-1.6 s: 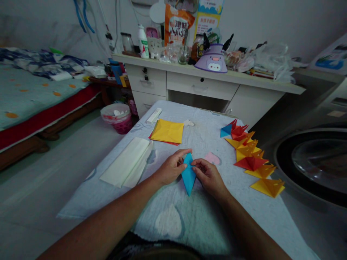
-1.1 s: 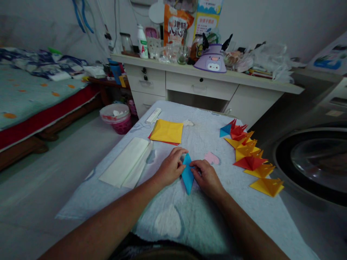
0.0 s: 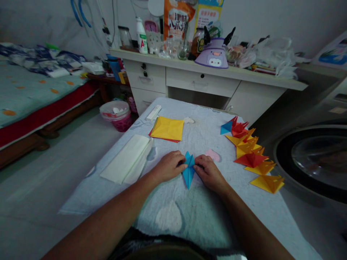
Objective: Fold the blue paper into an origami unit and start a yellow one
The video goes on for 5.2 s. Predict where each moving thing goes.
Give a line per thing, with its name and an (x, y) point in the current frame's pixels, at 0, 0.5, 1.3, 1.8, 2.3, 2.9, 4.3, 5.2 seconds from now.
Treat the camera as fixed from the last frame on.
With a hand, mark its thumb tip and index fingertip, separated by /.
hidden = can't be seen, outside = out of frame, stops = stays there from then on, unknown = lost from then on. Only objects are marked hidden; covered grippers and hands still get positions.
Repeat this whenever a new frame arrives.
left hand: (186, 167)/(184, 167) (182, 164)/(185, 161) (183, 166)/(186, 164) (185, 166)/(183, 160) (190, 164)/(190, 159) (195, 163)/(193, 157) (185, 169)/(190, 167) (189, 169)/(191, 168)
right hand: (194, 166)/(192, 168) (193, 165)/(194, 164) (197, 166)/(197, 161) (191, 167)/(194, 163) (193, 164)/(195, 160) (195, 160)/(197, 162) (196, 167)/(193, 164) (196, 165)/(192, 167)

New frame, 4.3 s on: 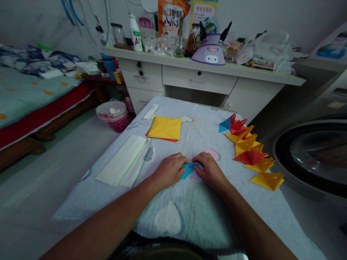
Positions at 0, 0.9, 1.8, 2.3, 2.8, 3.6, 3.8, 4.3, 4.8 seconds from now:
left hand: (184, 169)/(188, 166) (187, 168)/(190, 168) (187, 168)/(188, 168) (187, 174)/(190, 170) (188, 174)/(191, 168) (188, 172)/(189, 169) stops
right hand: (195, 167)/(191, 163) (195, 164)/(191, 166) (196, 166)/(192, 168) (202, 168)/(192, 167) (195, 164)/(195, 163) (196, 165)/(199, 154) (193, 168)/(197, 155) (195, 162)/(197, 154) (198, 162)/(197, 151)

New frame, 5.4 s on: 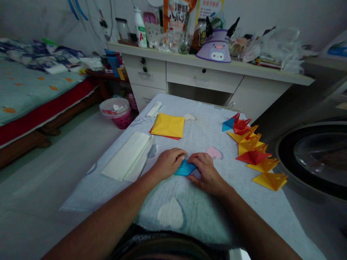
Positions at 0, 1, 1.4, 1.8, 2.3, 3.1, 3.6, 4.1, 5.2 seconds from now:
folded blue origami paper: (185, 168) (183, 168) (182, 169) (182, 169) (187, 165) (186, 159) (186, 154) (193, 154) (192, 159)
left hand: (183, 157)/(188, 155) (186, 179)/(190, 152) (180, 158)/(187, 150) (182, 160)/(188, 153) (190, 171)/(190, 152) (183, 158)/(185, 146) (186, 152)/(181, 150) (191, 161)/(192, 153) (192, 164)/(194, 157)
right hand: (188, 177)/(187, 164) (189, 173)/(187, 169) (190, 174)/(186, 169) (190, 175)/(187, 169) (192, 169)/(189, 160) (195, 166)/(200, 146) (192, 166)/(197, 165) (191, 166)/(194, 162) (195, 162)/(197, 162)

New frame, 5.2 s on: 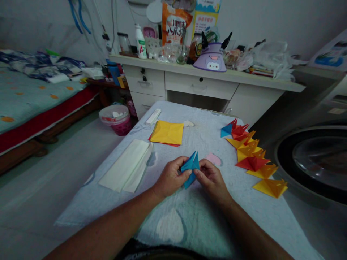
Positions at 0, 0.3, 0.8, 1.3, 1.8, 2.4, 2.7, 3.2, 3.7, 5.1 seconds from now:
folded blue origami paper: (191, 167) (191, 169) (193, 179) (195, 180) (189, 169) (190, 168) (189, 166) (185, 162) (188, 165) (189, 169)
left hand: (192, 172)/(194, 164) (195, 172)/(191, 173) (198, 180)/(191, 184) (198, 182)/(191, 188) (194, 168)/(189, 167) (192, 165)/(188, 171) (190, 163)/(187, 169) (185, 157)/(183, 161) (189, 160)/(188, 163) (192, 163)/(190, 167)
right hand: (195, 170)/(197, 169) (196, 170)/(196, 170) (197, 169)/(198, 174) (206, 160)/(199, 172) (191, 174)/(190, 177) (188, 176)/(189, 179) (186, 179)/(188, 181) (188, 183)/(196, 189) (198, 172)/(192, 166) (196, 172)/(195, 170)

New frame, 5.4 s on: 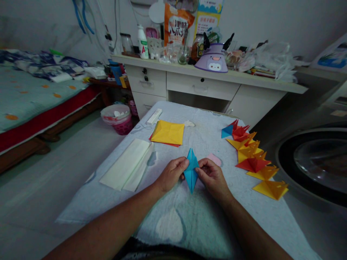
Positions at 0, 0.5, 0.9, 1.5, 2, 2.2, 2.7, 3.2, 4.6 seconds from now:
folded blue origami paper: (191, 170) (191, 170) (193, 169) (192, 171) (196, 166) (198, 165) (196, 163) (191, 164) (189, 165)
left hand: (191, 162)/(188, 171) (193, 168)/(187, 172) (191, 166)/(183, 171) (193, 167)/(189, 168) (189, 166)/(184, 160) (191, 170)/(193, 169) (193, 169)/(195, 163) (188, 162)/(189, 162) (185, 169)/(184, 165)

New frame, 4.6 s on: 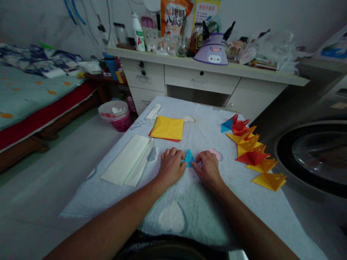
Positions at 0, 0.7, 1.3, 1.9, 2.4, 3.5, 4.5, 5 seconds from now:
folded blue origami paper: (189, 160) (190, 160) (191, 159) (190, 166) (191, 167) (192, 169) stops
left hand: (185, 164)/(184, 160) (186, 165)/(190, 159) (188, 159)/(186, 156) (188, 166)/(188, 163) (189, 166)/(193, 166) (189, 168)/(191, 169) (191, 168)/(194, 170) (195, 167)/(195, 169)
right hand: (193, 162)/(196, 162) (195, 163)/(200, 156) (200, 158)/(198, 158) (195, 165)/(195, 162) (194, 164)/(194, 162) (195, 167)/(197, 167) (197, 166)/(199, 171) (197, 165)/(200, 169)

